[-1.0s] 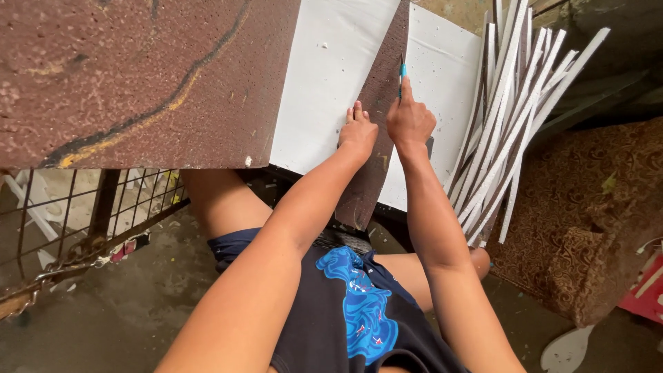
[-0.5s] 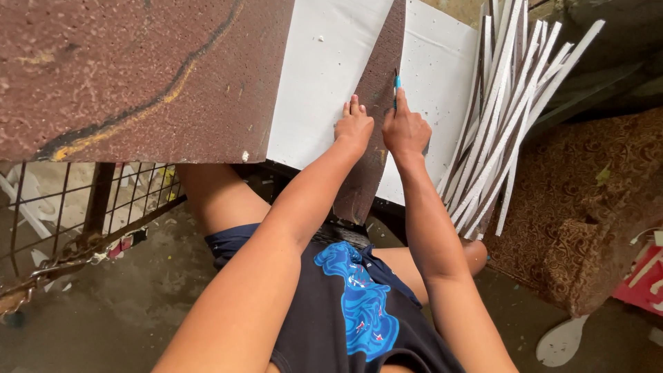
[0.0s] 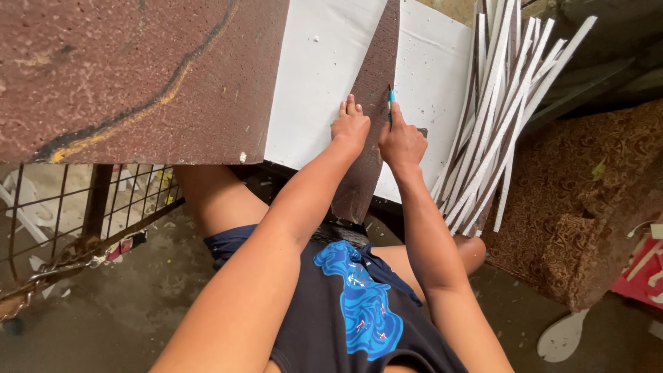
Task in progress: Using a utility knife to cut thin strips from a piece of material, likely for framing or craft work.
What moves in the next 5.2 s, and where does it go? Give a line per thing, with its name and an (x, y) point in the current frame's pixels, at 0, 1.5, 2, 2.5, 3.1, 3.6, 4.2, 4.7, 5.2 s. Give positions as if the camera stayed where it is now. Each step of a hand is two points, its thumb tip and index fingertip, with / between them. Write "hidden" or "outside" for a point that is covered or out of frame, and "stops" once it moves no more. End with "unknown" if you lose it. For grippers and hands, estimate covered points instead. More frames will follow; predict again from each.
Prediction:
blue utility knife: (392, 104) (389, 160) (385, 174) (384, 187) (415, 160) (407, 154) (408, 58) (400, 37) (395, 30)
tapered brown foam piece: (372, 108) (374, 108) (374, 110) (375, 110) (375, 114) (370, 124) (369, 122) (368, 116) (370, 116)
left hand: (356, 126)/(357, 107) (358, 123)/(360, 107) (359, 123)/(360, 107) (359, 123)/(360, 106) (364, 131)/(363, 91) (357, 151)/(361, 111) (367, 131)/(358, 100) stops
right hand: (388, 124)/(393, 105) (386, 179)/(392, 160) (382, 192)/(388, 173) (382, 205)/(388, 184) (414, 180)/(410, 178) (402, 172)/(401, 165) (405, 81)/(410, 67) (399, 57)/(401, 46) (396, 56)/(398, 33)

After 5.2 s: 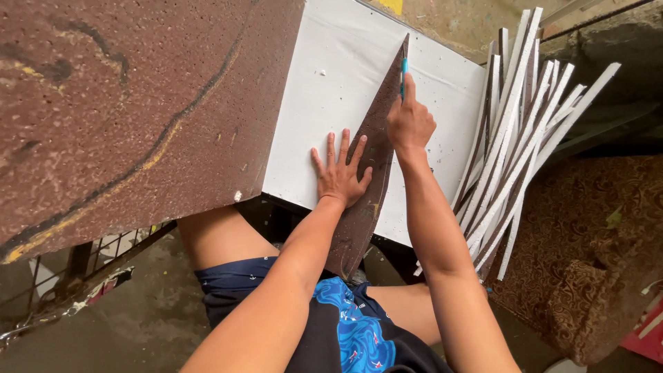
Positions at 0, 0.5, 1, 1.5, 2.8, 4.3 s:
blue utility knife: (404, 74) (405, 70) (403, 83) (400, 99) (420, 151) (402, 132)
right hand: (403, 99)/(407, 77) (404, 91)/(409, 72) (400, 104)/(404, 85) (398, 122)/(403, 103) (413, 168)/(423, 148) (401, 151)/(404, 141)

